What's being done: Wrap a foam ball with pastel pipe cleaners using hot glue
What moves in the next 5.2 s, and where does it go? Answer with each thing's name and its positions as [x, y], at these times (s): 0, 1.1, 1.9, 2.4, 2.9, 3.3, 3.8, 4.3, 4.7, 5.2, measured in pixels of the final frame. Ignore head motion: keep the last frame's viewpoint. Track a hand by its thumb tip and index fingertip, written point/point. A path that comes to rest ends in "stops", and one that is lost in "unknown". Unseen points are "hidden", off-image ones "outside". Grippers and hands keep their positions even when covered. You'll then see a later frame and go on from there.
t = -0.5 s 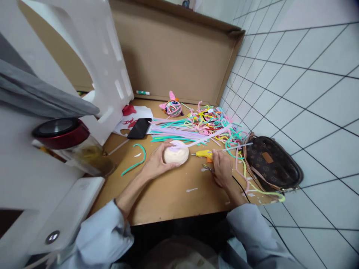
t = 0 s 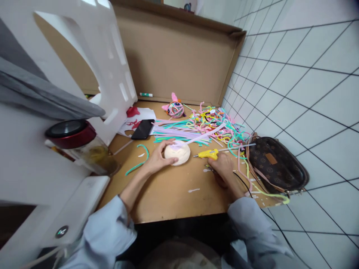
yellow hot glue gun: [209, 155] [192, 133] [192, 132] [193, 133] [192, 133] [193, 132] [194, 133] [202, 138] [215, 159] [221, 160]
lavender pipe cleaner: [199, 138] [185, 148] [186, 151] [191, 148] [189, 147] [189, 151] [189, 153] [190, 152] [198, 159] [203, 148]
left hand: [178, 160]/[175, 145] [169, 157]/[175, 141] [170, 158]/[175, 142] [170, 158]/[176, 141] [170, 158]/[176, 141] [170, 158]/[176, 141] [169, 158]/[176, 141] [169, 158]/[176, 142] [170, 160]/[178, 143] [172, 161]/[179, 144]
right hand: [210, 158]/[215, 157] [195, 139]/[197, 132] [197, 140]/[196, 133] [197, 139]/[197, 133] [197, 139]/[197, 133] [198, 139]/[197, 133] [198, 139]/[198, 134] [201, 143]/[204, 144] [218, 163]/[221, 159] [178, 148]/[177, 146]

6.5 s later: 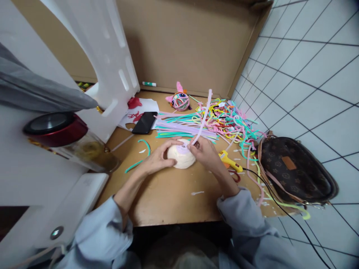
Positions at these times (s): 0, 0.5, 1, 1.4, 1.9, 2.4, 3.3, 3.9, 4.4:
lavender pipe cleaner: [203, 123] [198, 121] [199, 122] [197, 122] [196, 123] [204, 128] [188, 121] [169, 130] [167, 131]
left hand: [177, 163]/[184, 144] [177, 163]/[183, 145] [178, 156]/[183, 145] [181, 150]/[183, 146] [184, 152]/[183, 146] [183, 154]/[183, 148] stops
right hand: [189, 146]/[190, 147] [188, 146]/[187, 147] [186, 148]/[187, 151] [186, 149]/[187, 151] [187, 150]/[188, 153] [189, 152]/[189, 153] [188, 148]/[189, 149] [189, 148]/[183, 150] [187, 150]/[181, 149]

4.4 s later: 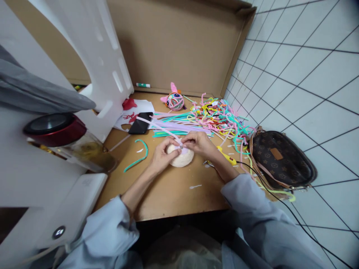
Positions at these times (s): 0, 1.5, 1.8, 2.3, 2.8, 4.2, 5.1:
lavender pipe cleaner: [163, 129] [166, 133] [164, 131] [173, 125] [169, 126] [185, 124] [185, 124]
left hand: [181, 151]/[178, 147] [181, 151]/[177, 145] [179, 150]/[175, 145] [181, 152]/[181, 145] [179, 151]/[180, 146] [175, 144]/[175, 144] [176, 145]/[174, 144]

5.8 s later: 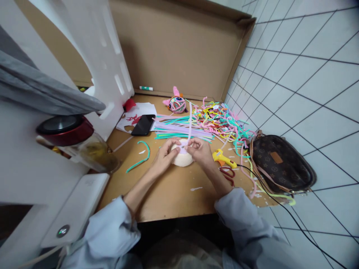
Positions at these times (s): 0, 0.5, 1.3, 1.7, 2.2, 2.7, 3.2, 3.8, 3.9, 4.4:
yellow hot glue gun: [224, 158] [224, 158] [224, 158] [224, 158] [215, 159] [217, 157] [220, 152] [208, 137] [208, 136] [203, 138]
lavender pipe cleaner: [190, 127] [190, 127] [191, 129] [195, 130] [194, 129] [195, 130] stops
right hand: [185, 147]/[188, 147] [185, 147]/[187, 147] [181, 145]/[186, 145] [184, 146]/[184, 144] [216, 154]/[214, 151] [222, 162]/[223, 158] [220, 156]/[224, 151] [209, 142]/[214, 137] [208, 142]/[213, 136] [204, 144]/[208, 137]

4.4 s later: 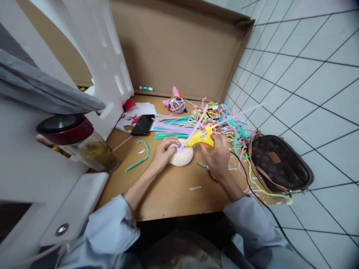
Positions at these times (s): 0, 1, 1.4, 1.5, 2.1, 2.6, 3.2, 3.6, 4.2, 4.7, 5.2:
yellow hot glue gun: [201, 137] [202, 135] [219, 150] [217, 152] [223, 156] stops
lavender pipe cleaner: [196, 129] [196, 127] [200, 133] [197, 132] [200, 132] [189, 125] [185, 125] [184, 128] [186, 126] [189, 127] [190, 129]
left hand: [175, 149]/[179, 146] [175, 150]/[180, 147] [175, 150]/[179, 147] [175, 150]/[180, 147] [177, 150]/[182, 148] [178, 150]/[183, 148] [179, 150]/[180, 147] [180, 150]/[176, 145] [181, 147]/[180, 148] [180, 152]/[184, 149] [183, 152]/[182, 150]
right hand: [203, 144]/[207, 137] [205, 142]/[207, 134] [219, 153]/[223, 149] [220, 155]/[223, 153] [188, 145]/[190, 148] [184, 144]/[186, 145] [184, 145]/[186, 145] [186, 147]/[187, 146] [187, 147]/[190, 148] [188, 147]/[190, 149] [184, 148]/[188, 150]

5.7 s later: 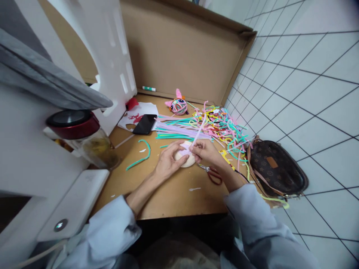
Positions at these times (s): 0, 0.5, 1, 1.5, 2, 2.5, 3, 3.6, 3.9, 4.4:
lavender pipe cleaner: [199, 132] [187, 127] [182, 131] [190, 131] [195, 133] [186, 128] [177, 134] [180, 133] [172, 141] [169, 155]
left hand: [188, 155]/[185, 152] [189, 157]/[186, 152] [189, 158]/[188, 151] [187, 154]/[188, 149] [189, 152]/[189, 150] [190, 154]/[191, 150] [190, 154]/[182, 148] [192, 154]/[184, 140] [191, 154]/[185, 144] [190, 154]/[185, 152]
right hand: [187, 149]/[192, 152] [188, 148]/[190, 150] [187, 149]/[188, 149] [188, 149]/[191, 149] [190, 148]/[193, 150] [190, 150]/[192, 148] [188, 150]/[187, 149] [187, 151]/[187, 147] [189, 150]/[187, 150] [190, 150]/[189, 150]

